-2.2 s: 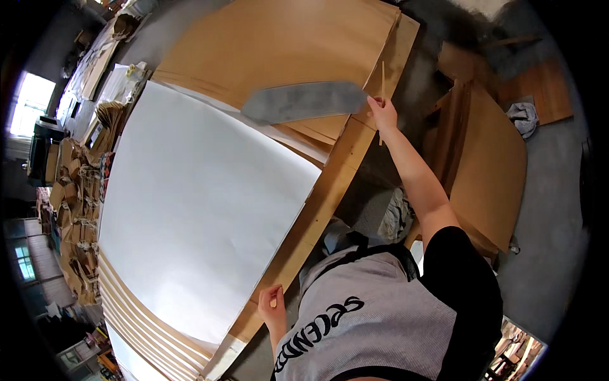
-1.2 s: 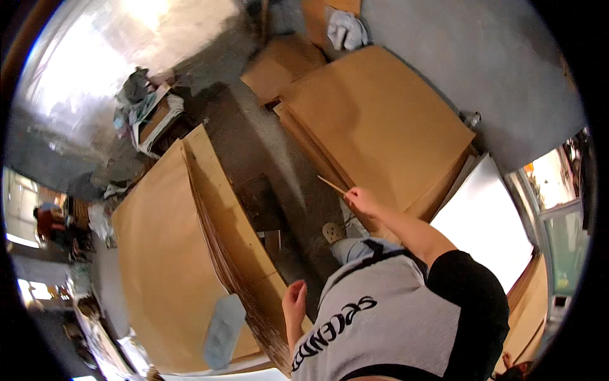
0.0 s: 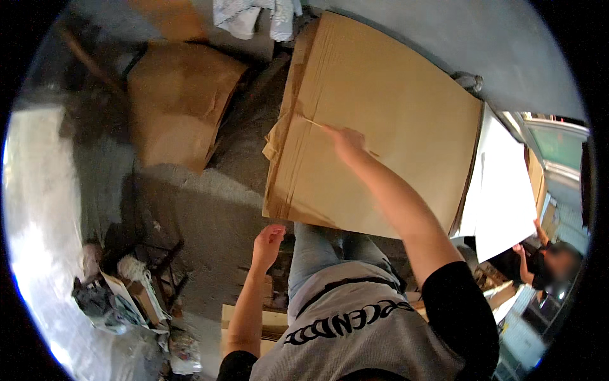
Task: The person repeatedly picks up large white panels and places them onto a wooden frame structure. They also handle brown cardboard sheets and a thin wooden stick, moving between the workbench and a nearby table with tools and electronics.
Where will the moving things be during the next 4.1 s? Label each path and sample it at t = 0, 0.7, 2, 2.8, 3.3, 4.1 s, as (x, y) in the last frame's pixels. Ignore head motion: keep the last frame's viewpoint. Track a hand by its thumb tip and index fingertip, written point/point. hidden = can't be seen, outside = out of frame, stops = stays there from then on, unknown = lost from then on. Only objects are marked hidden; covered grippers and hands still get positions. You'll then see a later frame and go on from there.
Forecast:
thin wooden stick: (338, 135) (363, 134) (353, 152) (403, 246) (419, 252) (422, 249)
large brown paper sheet: (385, 129) (385, 129) (396, 152) (375, 170) (390, 171) (381, 172)
left hand: (281, 233)/(282, 230) (270, 222)/(272, 223) (305, 164)/(303, 163) (347, 227)/(347, 226) (346, 212)/(350, 217) (340, 224)/(343, 228)
right hand: (340, 138)/(330, 129) (365, 139)/(350, 126) (350, 149)/(342, 140) (389, 239)/(386, 238) (418, 240)/(412, 242) (420, 240)/(417, 245)

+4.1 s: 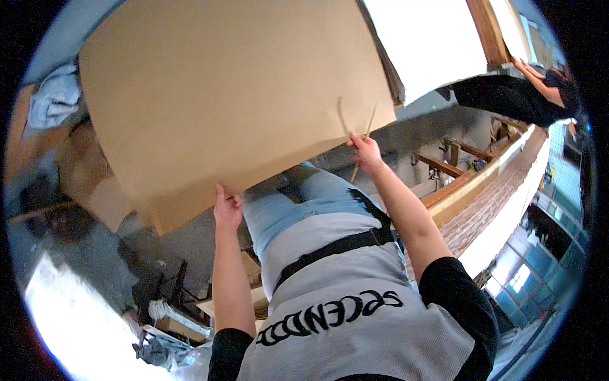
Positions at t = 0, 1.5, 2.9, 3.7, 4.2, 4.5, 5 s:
thin wooden stick: (364, 145) (315, 138) hidden (182, 161) (202, 201) (330, 155) (359, 134)
large brown paper sheet: (238, 95) (231, 79) (242, 63) (139, 109) (265, 175) (268, 174) (280, 164)
large white paper sheet: (423, 40) (423, 40) (413, 8) (172, 96) (177, 107) (210, 105) (222, 98)
left hand: (216, 186)/(229, 186) (227, 183)/(234, 183) (219, 189)/(227, 191) (240, 177)/(246, 178) (235, 178)/(241, 177) (231, 185)/(237, 185) (229, 185)/(234, 185)
right hand: (353, 135)/(352, 143) (304, 133)/(304, 130) (430, 84)/(429, 87) (176, 168)/(176, 161) (196, 203)/(193, 196) (311, 143)/(307, 143) (359, 105)/(360, 111)

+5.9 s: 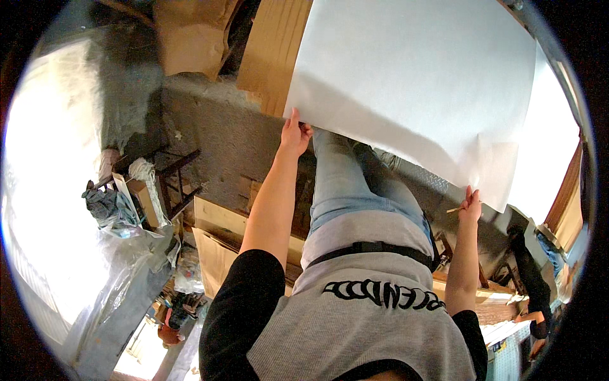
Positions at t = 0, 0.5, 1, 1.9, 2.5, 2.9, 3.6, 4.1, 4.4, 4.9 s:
thin wooden stick: (463, 207) (464, 215) (440, 192) (445, 185) (459, 372) outside (420, 360) (413, 315) stops
large brown paper sheet: hidden hidden hidden outside (575, 228) (534, 330) (439, 366) (447, 345) stops
large white paper sheet: (414, 86) (404, 90) (406, 71) (444, 69) hidden hidden outside (405, 331) stops
left hand: (294, 109)/(300, 114) (290, 111)/(295, 117) (282, 107)/(286, 109) (302, 20)/(307, 25) unknown
right hand: (477, 191)/(473, 192) (470, 201)/(463, 202) (444, 177)/(438, 180) (450, 169)/(437, 172) (474, 374)/(475, 370) outside outside (405, 326)/(399, 319) (408, 325)/(400, 315) (410, 324)/(403, 312)

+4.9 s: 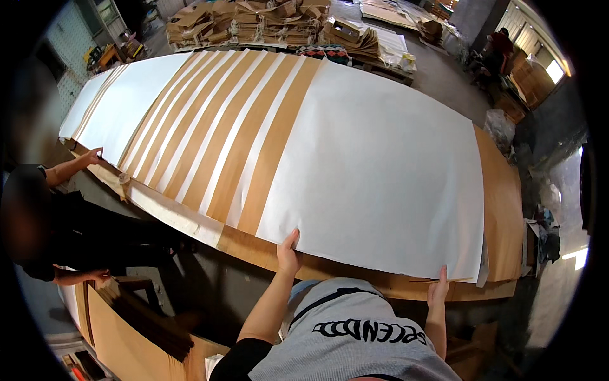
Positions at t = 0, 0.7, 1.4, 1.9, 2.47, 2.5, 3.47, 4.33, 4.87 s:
thin wooden stick: (439, 280) (443, 280) (441, 282) (436, 280) (460, 287) (462, 289) (446, 294) (400, 357) (425, 359)
large brown paper sheet: (278, 145) (272, 158) (274, 159) (279, 158) (286, 153) (290, 147) (293, 138) hidden hidden
large white paper sheet: (381, 171) (372, 182) (374, 186) (382, 197) (397, 203) (396, 202) (380, 156) stops
left hand: (295, 231)/(296, 224) (256, 228)/(260, 235) (253, 226)/(254, 234) (321, 256)/(323, 253) (316, 254)/(316, 252) (316, 255)/(316, 252) (306, 250)/(307, 248) (432, 315)/(431, 315) (456, 331)/(453, 330)
right hand: (446, 267)/(441, 265) (451, 264)/(444, 264) (448, 266)/(443, 264) (445, 267)/(439, 268) (459, 276)/(452, 278) (460, 277)/(453, 279) (448, 292)/(444, 294) (402, 355)/(397, 356) (427, 358)/(421, 355)

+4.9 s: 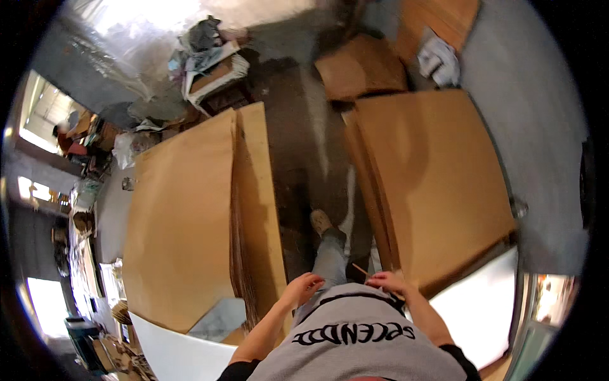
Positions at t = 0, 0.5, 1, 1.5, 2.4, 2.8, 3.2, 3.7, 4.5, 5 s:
thin wooden stick: (374, 278) (335, 174) (322, 87) (299, 50) (192, 87) (147, 116) (124, 125) (104, 169) (93, 251) (100, 300)
left hand: (321, 284)/(321, 282) (293, 182)/(292, 182) (288, 119)/(289, 120) (269, 70)/(272, 81) (189, 97)/(189, 102) (149, 123)/(152, 122) (122, 135)/(125, 136) (105, 179)/(107, 178) (95, 257)/(97, 254) (104, 303)/(104, 299)
right hand: (371, 280)/(370, 284) (335, 183)/(332, 184) (319, 90)/(320, 94) (297, 51)/(303, 55) (194, 89)/(197, 90) (145, 112)/(148, 113) (125, 119)/(127, 118) (103, 163)/(104, 162) (90, 245)/(92, 246) (96, 299)/(97, 299)

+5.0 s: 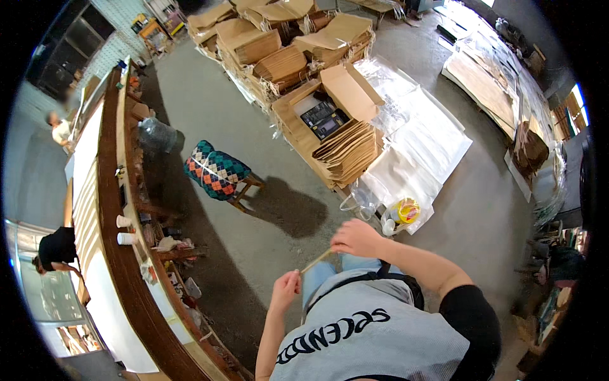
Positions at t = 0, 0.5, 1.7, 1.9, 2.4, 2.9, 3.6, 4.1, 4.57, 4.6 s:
thin wooden stick: (322, 256) (285, 126) (162, 0) (159, 4) (148, 8) (137, 12) (139, 11) (134, 13) (140, 9) (139, 9)
left hand: (295, 272)/(298, 284) (220, 186)/(225, 189) (172, 105)/(172, 105) (151, 80)/(152, 80) (151, 81)/(152, 82) (140, 70)/(141, 70) (138, 61)/(139, 62) (138, 54)/(138, 54) stops
right hand: (335, 252)/(338, 246) (292, 121)/(298, 123) (162, 3)/(162, 3) (160, 5)/(160, 5) (147, 8)/(150, 9) (136, 12)/(140, 12) (139, 12)/(141, 13) (135, 12)/(136, 12) (141, 9)/(141, 7) (140, 9)/(141, 8)

